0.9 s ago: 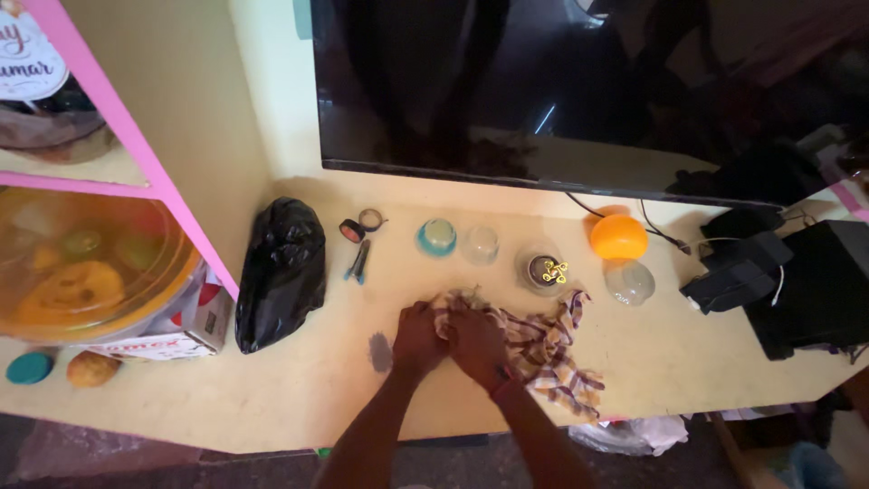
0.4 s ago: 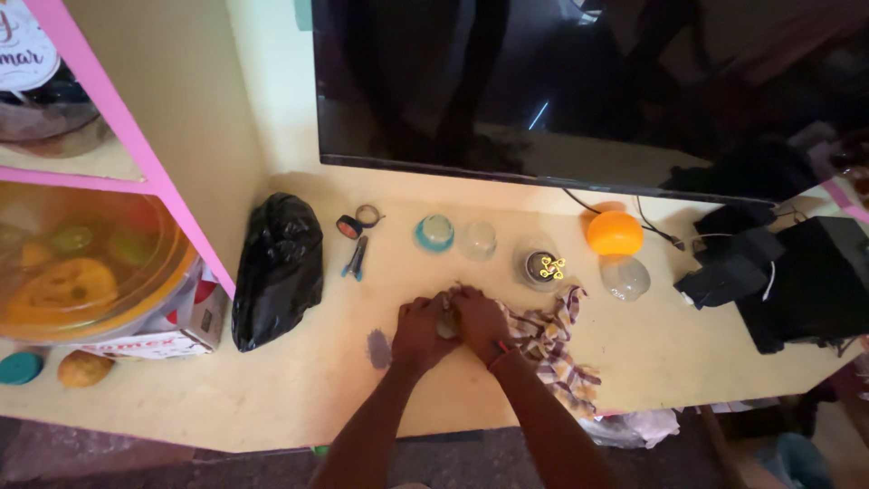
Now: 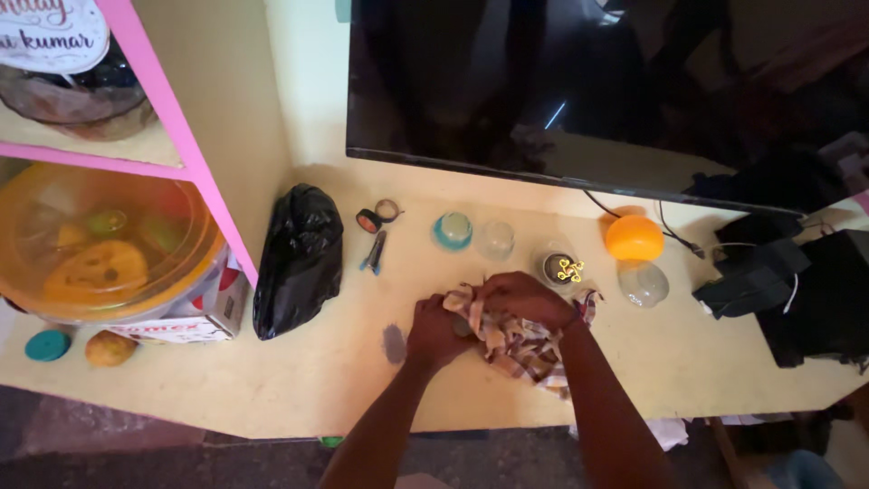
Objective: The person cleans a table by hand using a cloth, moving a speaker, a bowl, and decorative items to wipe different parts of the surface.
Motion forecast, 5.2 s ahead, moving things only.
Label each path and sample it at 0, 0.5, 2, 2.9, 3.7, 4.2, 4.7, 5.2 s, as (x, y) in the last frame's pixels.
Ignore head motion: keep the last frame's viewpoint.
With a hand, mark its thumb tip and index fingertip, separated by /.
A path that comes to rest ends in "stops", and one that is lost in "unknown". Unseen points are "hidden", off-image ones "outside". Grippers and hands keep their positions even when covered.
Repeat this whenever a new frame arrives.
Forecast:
checkered cloth: (523, 342) (558, 345) (555, 350) (539, 348) (521, 353) (520, 355) (535, 349) (532, 349)
small clear glass jar: (462, 325) (474, 306) hidden (474, 317) (472, 316) (480, 306) (482, 319) (508, 311)
left hand: (478, 341)/(468, 306) (475, 337)/(467, 305) (473, 341)/(467, 301) (481, 340)/(465, 294) (477, 342)/(463, 292) (467, 327)/(453, 282) (446, 291)/(467, 289) (490, 287)/(501, 282)
right hand: (489, 307)/(482, 301) (467, 322)/(463, 310) (460, 308)/(465, 303) (518, 305)/(513, 301) (477, 305)/(480, 299) (502, 296)/(496, 280) (509, 312)/(495, 284) (530, 311)/(530, 277)

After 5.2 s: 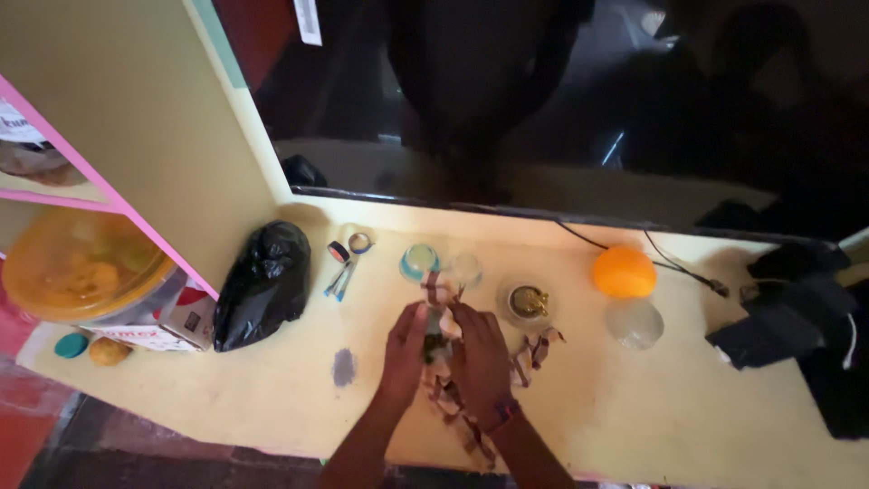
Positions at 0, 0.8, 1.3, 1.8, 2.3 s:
checkered cloth: (452, 380) (476, 393) (480, 393) (464, 383) (448, 383)
small clear glass jar: (434, 340) (450, 346) (454, 351) (442, 344) (425, 352)
left hand: (416, 313)/(438, 310) (451, 359)/(453, 319) (447, 346)/(453, 332) (441, 347)/(449, 332) (405, 330)/(436, 342)
right hand: (457, 341)/(455, 305) (493, 348)/(469, 308) (475, 345)/(477, 335) (466, 337)/(456, 309) (449, 342)/(451, 324)

